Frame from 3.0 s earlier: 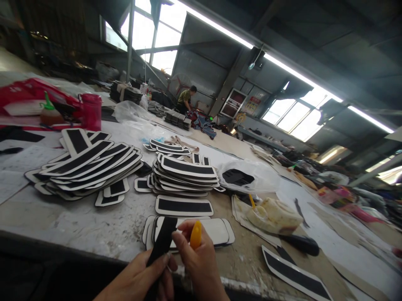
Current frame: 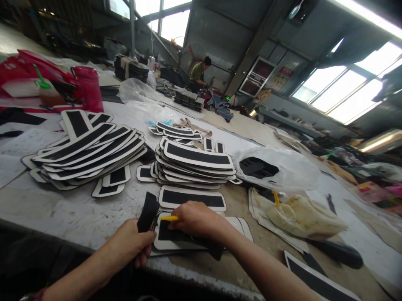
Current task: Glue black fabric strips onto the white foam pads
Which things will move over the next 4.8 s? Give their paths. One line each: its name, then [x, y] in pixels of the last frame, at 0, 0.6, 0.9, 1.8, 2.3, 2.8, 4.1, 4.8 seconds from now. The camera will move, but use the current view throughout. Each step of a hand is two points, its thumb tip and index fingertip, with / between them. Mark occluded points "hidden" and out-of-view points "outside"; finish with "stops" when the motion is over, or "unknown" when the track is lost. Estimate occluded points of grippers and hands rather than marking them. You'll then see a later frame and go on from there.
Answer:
yellow-handled glue brush: [177, 219] [198, 223] [248, 229] [234, 223] [261, 229] [260, 232] [273, 256] [247, 246]
bunch of black fabric strips: [146, 221] [151, 216] [150, 217] [147, 219] [146, 220] [146, 222] [103, 238] [124, 227]
black fabric strip: [195, 237] [192, 236] [198, 233] [191, 231] [194, 228] [194, 231] [191, 239] [93, 146]
white foam pad: [195, 234] [195, 234] [195, 234] [195, 234] [195, 234] [195, 233] [191, 241] [93, 146]
left hand: [160, 232]/[154, 244] [167, 225]/[149, 248] [166, 225]/[146, 252] [164, 229]/[143, 255] unknown
right hand: [170, 228]/[175, 226] [194, 237]/[199, 232] [236, 228]/[238, 237] [226, 223]/[231, 223] [255, 223]/[255, 228] [243, 225]/[252, 236] [253, 240]/[252, 259] unknown

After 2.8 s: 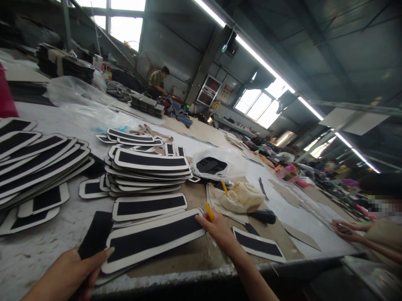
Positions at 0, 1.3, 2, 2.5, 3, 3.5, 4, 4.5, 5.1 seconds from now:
yellow-handled glue brush: [212, 217] [216, 231] [196, 229] [178, 227] [162, 230] [199, 222] [191, 227] [159, 238] [151, 237]
bunch of black fabric strips: [94, 242] [22, 277] [60, 255] [77, 245] [86, 249] [85, 250] [86, 250] [84, 251] [61, 259]
black fabric strip: [157, 236] [153, 244] outside stops
white foam pad: [157, 237] [152, 245] outside stops
left hand: [122, 246]/[93, 283] [58, 267]/outside unknown
right hand: [199, 216]/[206, 222] [201, 224]/[204, 241] unknown

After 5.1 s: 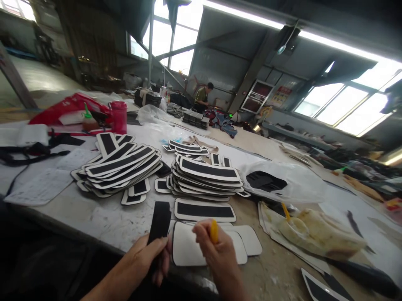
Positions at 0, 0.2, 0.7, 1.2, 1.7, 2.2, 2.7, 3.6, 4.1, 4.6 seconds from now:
yellow-handled glue brush: [214, 237] [188, 235] [192, 234] [204, 239] [212, 242] [250, 260] [201, 230] [191, 224] [255, 240] [244, 240]
bunch of black fabric strips: [158, 230] [162, 232] [164, 235] [163, 234] [161, 238] [159, 232] [157, 227] [165, 219] [165, 223] [165, 225]
black fabric strip: hidden hidden [173, 230] [177, 230] [185, 233] [214, 275] [205, 250] [202, 243] [207, 239] [202, 241]
left hand: [170, 235]/[167, 267] [174, 238]/[170, 263] [180, 239]/[176, 262] [177, 238]/[180, 254] [184, 243]/[187, 257] unknown
right hand: [199, 227]/[198, 238] [169, 236]/[173, 238] [170, 235]/[180, 239] [188, 226]/[189, 239] [193, 229]/[201, 242] [239, 227]/[235, 235] [190, 240]/[203, 243] [183, 234]/[193, 235] [243, 240]/[248, 248] [238, 241]/[241, 243]

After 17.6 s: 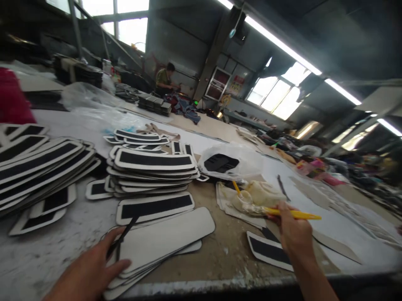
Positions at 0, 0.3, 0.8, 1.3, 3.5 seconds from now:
yellow-handled glue brush: [283, 213] [204, 232] [162, 238] [157, 237] [219, 219]
bunch of black fabric strips: hidden [110, 250] outside outside outside
right hand: [274, 199]/[272, 205] [206, 221]/[203, 223] [158, 226]/[160, 231] [157, 223]/[158, 230] [213, 216]/[213, 223]

